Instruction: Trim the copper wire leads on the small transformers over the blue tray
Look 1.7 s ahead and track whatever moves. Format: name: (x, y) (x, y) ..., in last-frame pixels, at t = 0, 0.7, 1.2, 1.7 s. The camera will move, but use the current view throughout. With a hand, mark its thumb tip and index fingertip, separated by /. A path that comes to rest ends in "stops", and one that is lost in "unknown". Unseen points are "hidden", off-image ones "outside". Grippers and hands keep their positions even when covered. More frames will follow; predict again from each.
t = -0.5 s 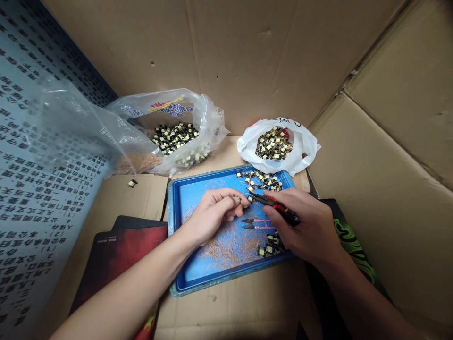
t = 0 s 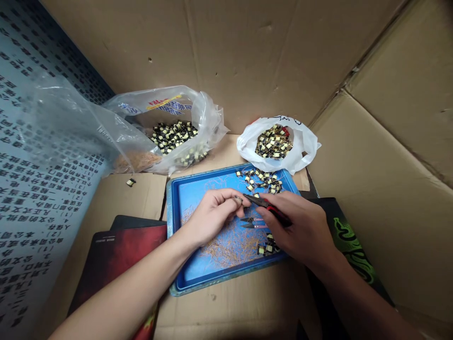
red and black thread snips: (268, 207) (276, 199) (271, 206) (273, 205)
right hand: (259, 211)/(258, 200) (269, 203)/(263, 195) (263, 208)/(257, 199) (264, 209)/(260, 196)

